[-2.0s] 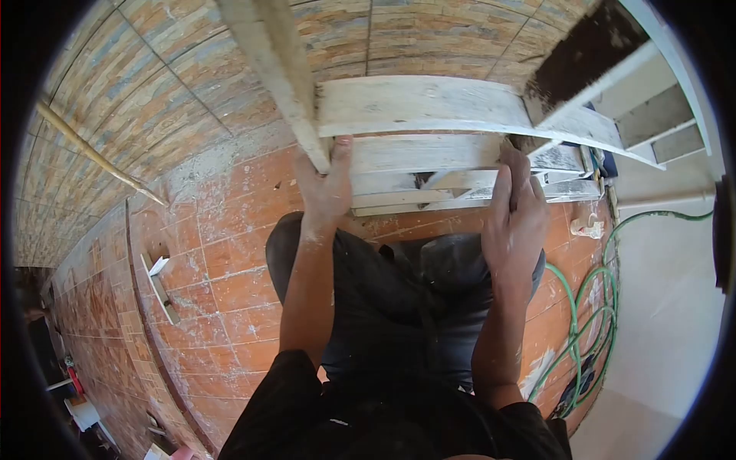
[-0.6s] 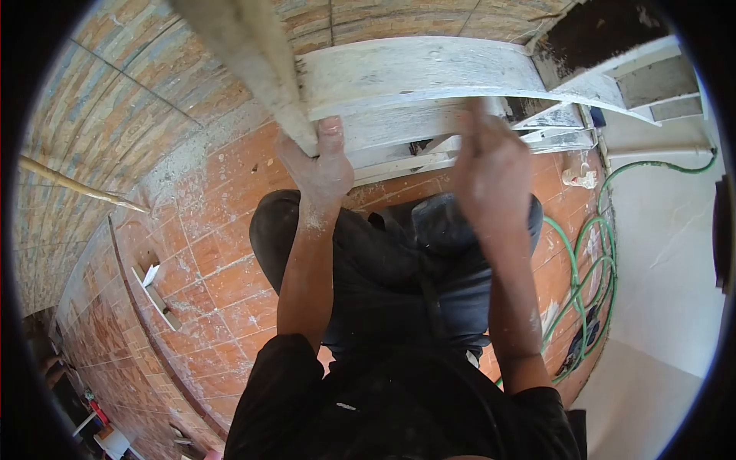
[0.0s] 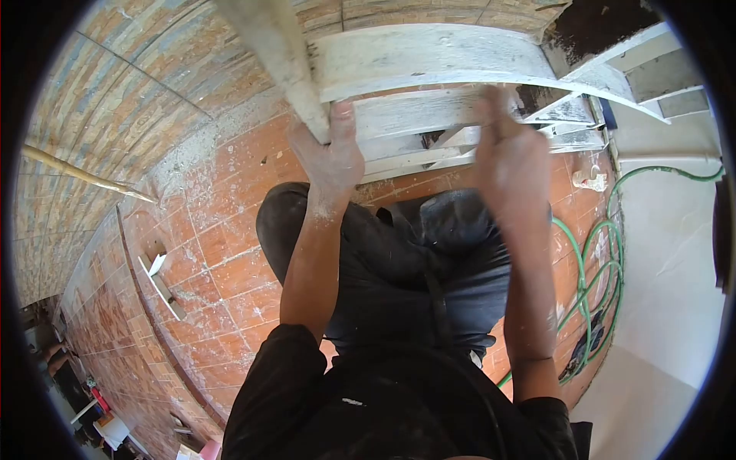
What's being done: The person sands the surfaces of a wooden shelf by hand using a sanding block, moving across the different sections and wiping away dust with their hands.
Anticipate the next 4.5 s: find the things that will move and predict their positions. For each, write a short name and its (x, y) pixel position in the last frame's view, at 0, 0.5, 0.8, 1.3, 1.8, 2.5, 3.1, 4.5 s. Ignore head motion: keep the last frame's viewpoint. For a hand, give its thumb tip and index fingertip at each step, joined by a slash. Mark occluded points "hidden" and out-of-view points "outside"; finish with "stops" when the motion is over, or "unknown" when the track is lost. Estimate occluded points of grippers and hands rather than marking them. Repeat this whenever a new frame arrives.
white wooden shelf unit: (466, 97) (477, 98) (464, 102) (490, 96) (494, 108) (490, 98) (485, 101) (472, 104)
folded reddish-brown sandpaper: (496, 109) (499, 113) (495, 117) (467, 118) (522, 117) (520, 107) (514, 111) (501, 111)
left hand: (339, 97)/(335, 86) (349, 93)/(339, 83) (337, 90)/(335, 85) (361, 98)/(344, 84) (372, 104)/(352, 86) (352, 98)/(349, 97) (360, 117)/(333, 92) (304, 110)/(342, 86)
right hand: (478, 110)/(479, 102) (488, 121)/(484, 112) (487, 119)/(488, 103) (466, 126)/(463, 114) (503, 114)/(502, 108) (518, 121)/(519, 110) (495, 122)/(493, 117) (485, 126)/(484, 114)

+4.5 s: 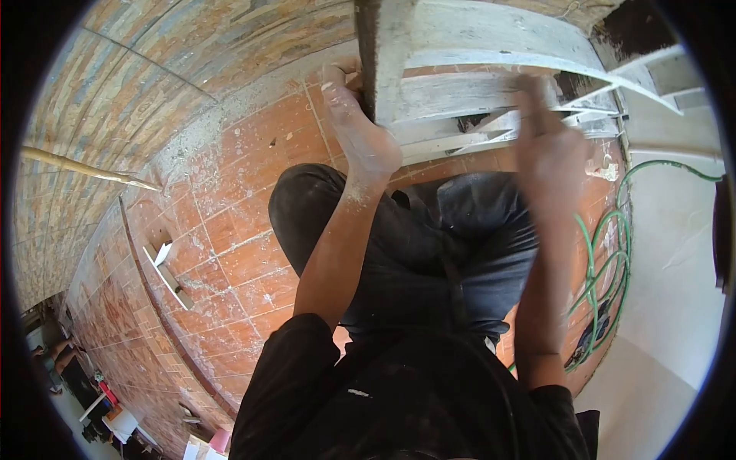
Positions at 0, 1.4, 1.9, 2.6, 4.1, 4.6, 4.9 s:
white wooden shelf unit: (506, 87) (515, 82) (509, 79) (511, 85) (519, 97) (525, 100) (520, 92)
folded reddish-brown sandpaper: (530, 97) (409, 118) (397, 106) (402, 115) (476, 108) (416, 122) (424, 118)
left hand: (328, 85)/(366, 62) (274, 89)/(323, 54) (296, 78)/(346, 59) (319, 80)/(346, 58) (319, 99)/(332, 62) (336, 109)/(379, 72) (322, 94)/(341, 54)
right hand: (514, 111)/(511, 99) (409, 140)/(400, 109) (399, 153)/(402, 138) (402, 140)/(395, 116) (459, 138)/(452, 108) (438, 171)/(434, 110) (458, 164)/(453, 100)

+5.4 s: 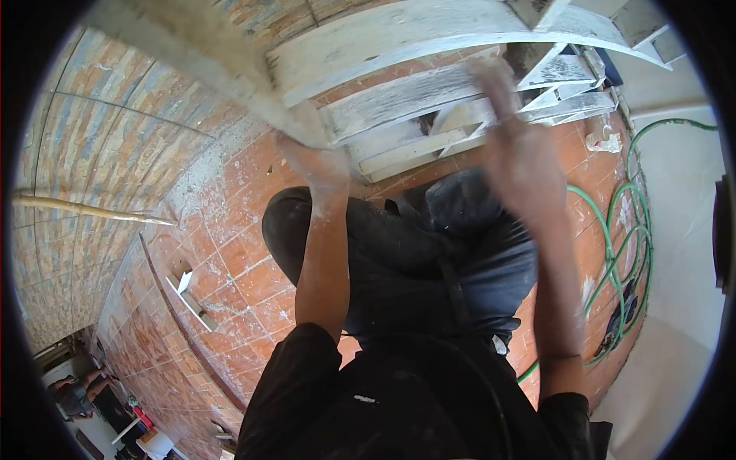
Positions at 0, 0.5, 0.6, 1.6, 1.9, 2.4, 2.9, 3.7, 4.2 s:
folded reddish-brown sandpaper: (495, 84) (487, 102) (507, 93) (417, 118) (421, 114) (495, 91) (349, 123) (392, 117) (518, 153)
left hand: (277, 120)/(293, 101) (285, 115)/(294, 95) (285, 111)/(289, 92) (281, 112)/(293, 99) (271, 113)/(282, 96) (281, 112)/(293, 91) (294, 109)/(295, 97) (275, 130)/(310, 105) (262, 121)/(295, 91)
right hand: (499, 141)/(478, 88) (501, 141)/(481, 87) (498, 142)/(480, 82) (467, 141)/(451, 97) (459, 149)/(448, 118) (483, 142)/(472, 124) (374, 158)/(352, 122) (412, 147)/(395, 107) (497, 172)/(491, 173)

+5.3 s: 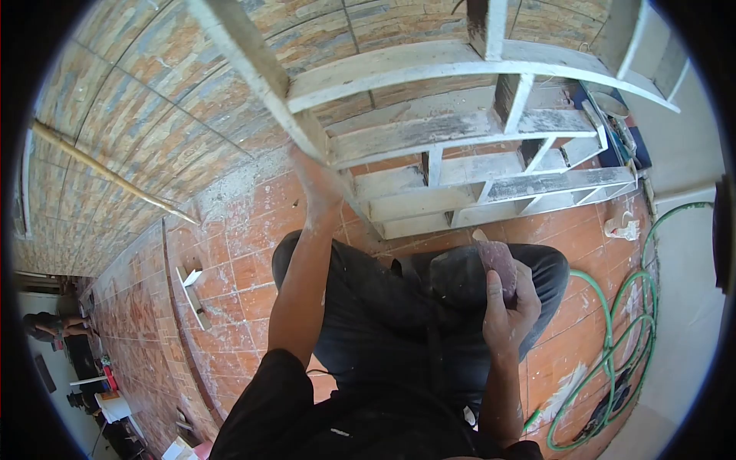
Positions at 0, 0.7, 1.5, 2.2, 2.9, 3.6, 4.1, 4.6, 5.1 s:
white wooden shelf unit: (471, 124) (471, 111) (467, 155) (440, 135) (397, 133) (400, 104) (454, 116) (439, 118) (470, 91)
folded reddish-brown sandpaper: (497, 264) (566, 278) (569, 240) (550, 241) (446, 151) (409, 131) (355, 158) (379, 153) (392, 131)
left hand: (290, 135)/(316, 127) (289, 119)/(307, 108) (272, 176)/(278, 151) (298, 160)/(288, 142) (298, 155)/(312, 137) (288, 155)/(326, 139) (300, 142)/(335, 131) (297, 147)/(326, 141) (309, 145)/(336, 142)
right hand: (493, 273)/(499, 262) (560, 286)/(566, 275) (561, 246)/(568, 241) (545, 250)/(553, 239) (450, 170)/(438, 136) (404, 185)/(381, 156) (379, 163)/(361, 141) (392, 189)/(377, 163) (409, 159)/(389, 133)

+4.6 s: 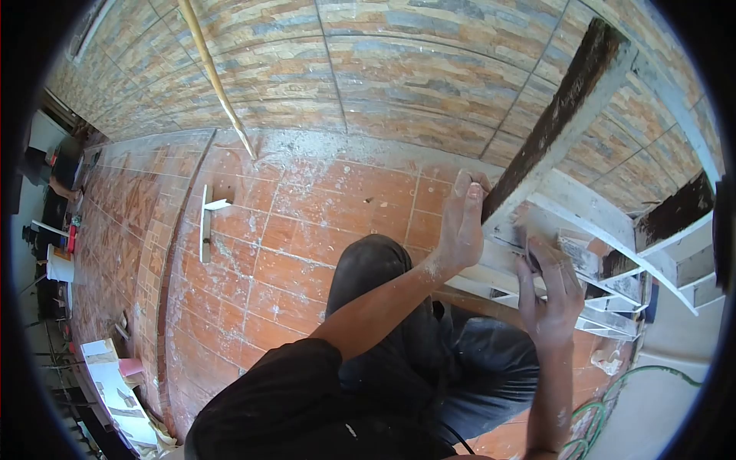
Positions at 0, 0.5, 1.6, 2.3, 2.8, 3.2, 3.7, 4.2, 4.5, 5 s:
white wooden shelf unit: (587, 242) (609, 234) (599, 245) (599, 239) (611, 251) (607, 258) (604, 254) (607, 252) (609, 251) (596, 258)
folded reddish-brown sandpaper: (535, 236) (546, 222) (518, 239) (527, 236) (529, 254) (519, 254) (526, 255) (527, 253) (528, 259) (521, 263)
left hand: (470, 181)/(486, 189) (472, 182)/(486, 193) (482, 182)/(490, 188) (484, 186)/(488, 191) (487, 195)/(490, 197) stops
right hand: (524, 267)/(532, 244) (543, 250)/(545, 224) (511, 261)/(505, 227) (516, 268)/(509, 240) (528, 288)/(509, 261) (523, 281)/(506, 257) (515, 285)/(508, 245) (521, 308)/(514, 239) (518, 294)/(522, 256) (514, 272)/(507, 246)

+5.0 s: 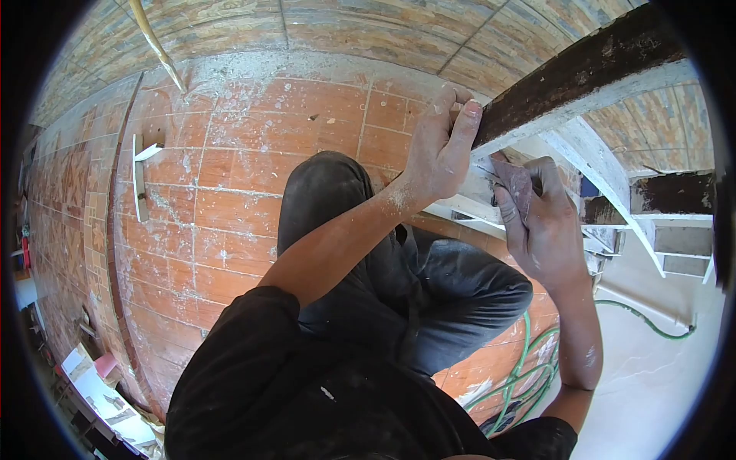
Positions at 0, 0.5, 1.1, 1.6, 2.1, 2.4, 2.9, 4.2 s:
white wooden shelf unit: (598, 190) (577, 194) (575, 196) (575, 195) (572, 194) (567, 200) (566, 203) (561, 207)
folded reddish-brown sandpaper: (513, 184) (501, 189) (506, 185) (508, 179) (521, 183) (506, 199) (497, 202) (486, 211)
left hand: (476, 103)/(473, 106) (475, 103)/(474, 109) (466, 101)/(470, 121) (465, 100)/(471, 122) (465, 101)/(472, 119) (467, 104)/(472, 121) (472, 112)/(474, 118) (451, 112)/(481, 123)
right hand: (504, 194)/(497, 163) (484, 197)/(485, 185) (496, 179)/(500, 164) (493, 166)/(492, 160) (513, 175)/(516, 169) (494, 183)/(496, 183) (497, 187)/(503, 183) (500, 204)/(508, 189)

